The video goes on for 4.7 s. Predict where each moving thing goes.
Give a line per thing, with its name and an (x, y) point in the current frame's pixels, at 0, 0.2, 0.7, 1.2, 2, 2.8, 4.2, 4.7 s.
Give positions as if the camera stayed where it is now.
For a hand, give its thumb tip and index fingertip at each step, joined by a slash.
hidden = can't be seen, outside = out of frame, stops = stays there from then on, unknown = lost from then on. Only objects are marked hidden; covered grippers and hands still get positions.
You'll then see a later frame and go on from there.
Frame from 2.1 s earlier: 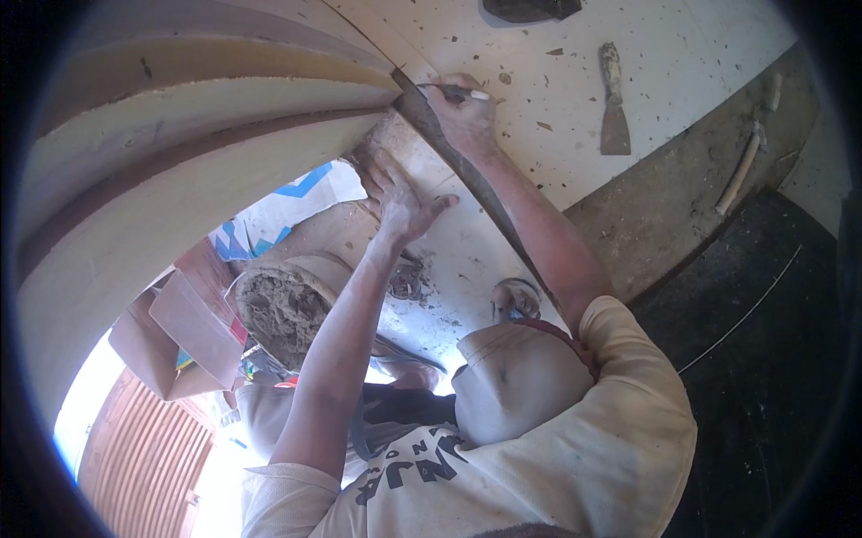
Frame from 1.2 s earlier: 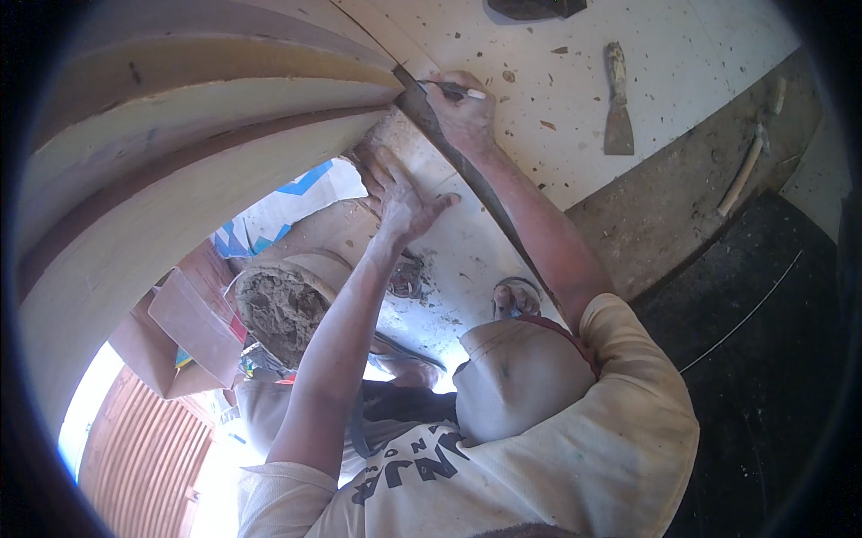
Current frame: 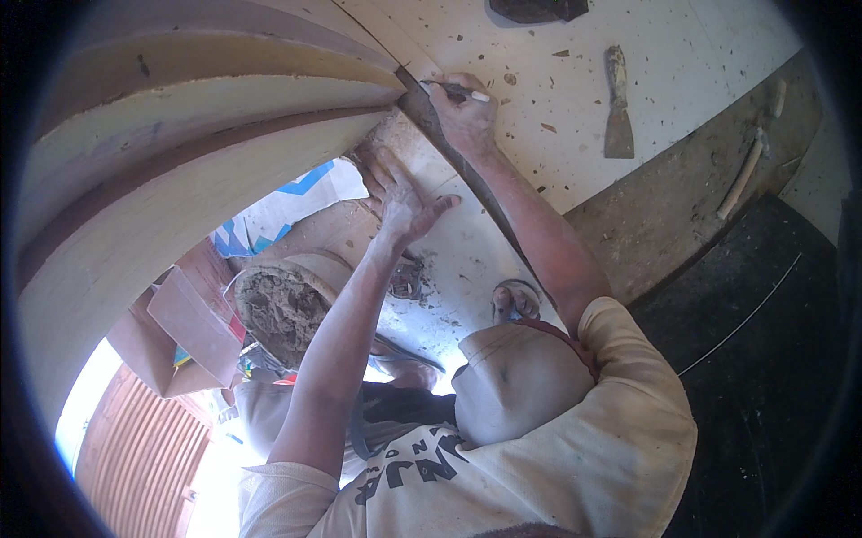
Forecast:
black marker pen with white end: (459, 90) (461, 90) (460, 89) (465, 87) (452, 68) stops
right hand: (435, 87)/(439, 84) (435, 85)/(439, 82) (437, 84)/(440, 81) (442, 83)/(445, 80) (426, 66)/(432, 61) stops

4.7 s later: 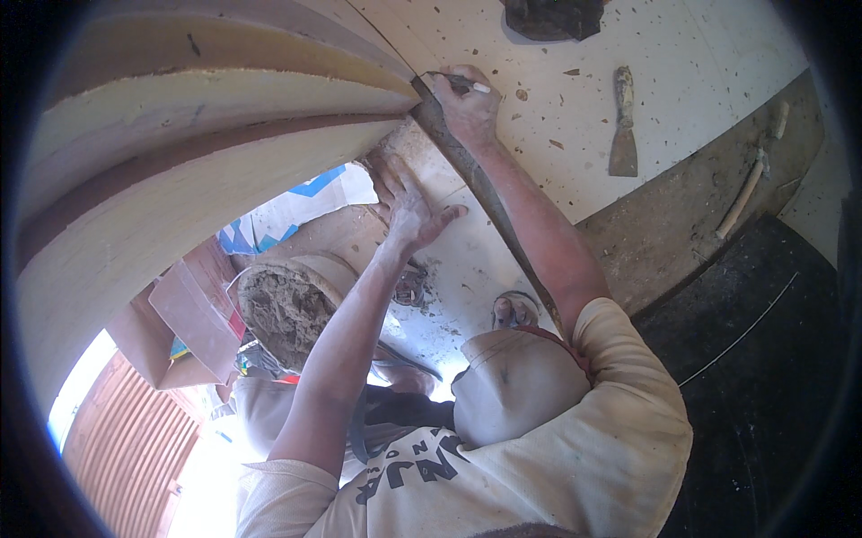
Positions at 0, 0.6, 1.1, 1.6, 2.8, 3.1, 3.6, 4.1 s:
black marker pen with white end: (461, 81) (459, 81) (465, 80) (467, 80) (481, 76) (479, 76) (472, 78) (471, 78)
right hand: (439, 79)/(444, 74) (439, 78)/(443, 73) (442, 75)/(448, 70) (444, 74)/(448, 71) (456, 70)/(463, 67) (452, 71)/(459, 68) (448, 76)/(451, 69) (446, 76)/(451, 71)

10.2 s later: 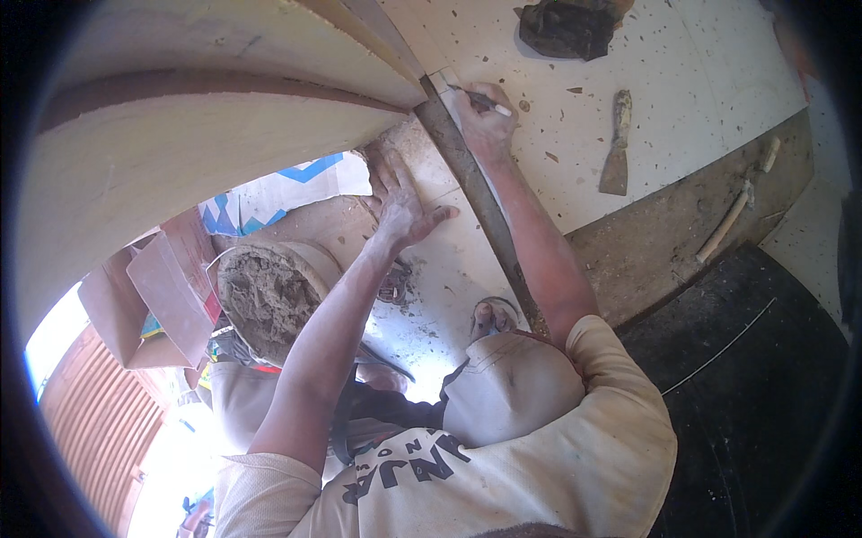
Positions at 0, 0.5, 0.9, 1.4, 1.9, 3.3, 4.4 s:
black marker pen with white end: (482, 101) (481, 103) (487, 105) (516, 151) (489, 166) (547, 177) hidden
long narrow white tile strip: (454, 114) (454, 114) (454, 114) (454, 114) (482, 148) (471, 203) hidden
right hand: (462, 95)/(467, 90) (461, 97)/(467, 93) (464, 97)/(471, 94) (495, 137)/(504, 127) (476, 171)/(497, 141) (551, 209)/(559, 180) (497, 503)/(500, 502)

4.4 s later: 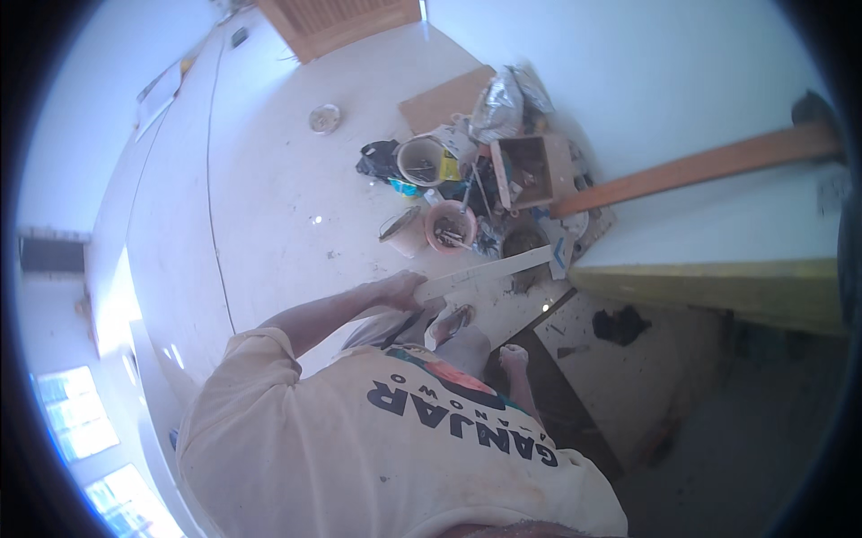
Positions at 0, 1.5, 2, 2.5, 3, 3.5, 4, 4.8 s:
long narrow white tile strip: (451, 281) (178, 164) (167, 127) (177, 76) (199, 34) outside outside outside
left hand: (420, 309)/(423, 293) (179, 177)/(182, 180) (168, 134)/(170, 137) (176, 81)/(178, 83) (196, 36)/(199, 37) outside outside outside
right hand: (502, 349)/(501, 350) (299, 129)/(304, 130) (261, 105)/(266, 105) (272, 78)/(278, 79) (245, 19)/(247, 22) outside outside outside

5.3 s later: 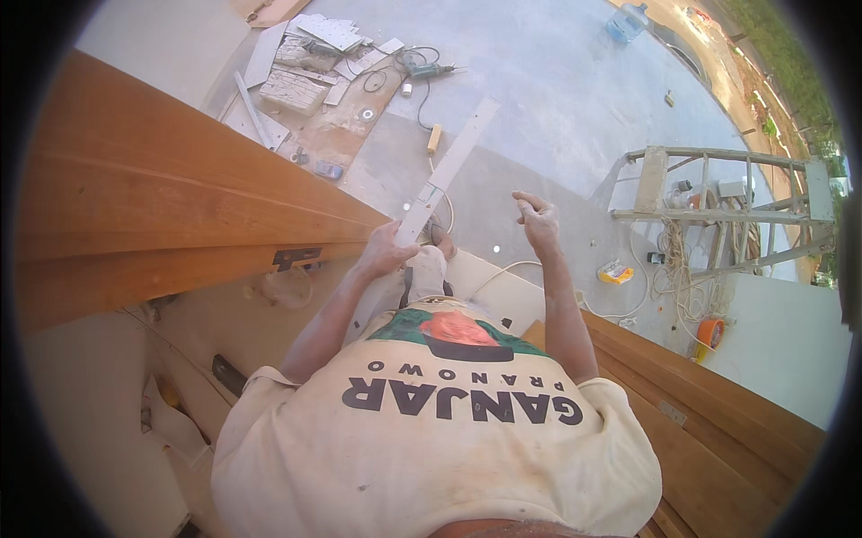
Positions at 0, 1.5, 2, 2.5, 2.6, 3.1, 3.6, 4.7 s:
long narrow white tile strip: (418, 215) (294, 60) (274, 74) (291, 97) (293, 95) stops
left hand: (418, 245)/(414, 233) (305, 61)/(301, 69) (280, 71)/(278, 78) (295, 98)/(291, 100) (297, 97)/(292, 98) (302, 97)/(296, 96) (312, 85)/(304, 81) (321, 75)/(311, 77)
right hand: (521, 201)/(514, 194) (383, 15)/(377, 19) (343, 25)/(341, 28) (325, 56)/(329, 47) (325, 56)/(329, 50) (330, 56)/(332, 55) (319, 60)/(320, 59) (319, 63)/(321, 60)

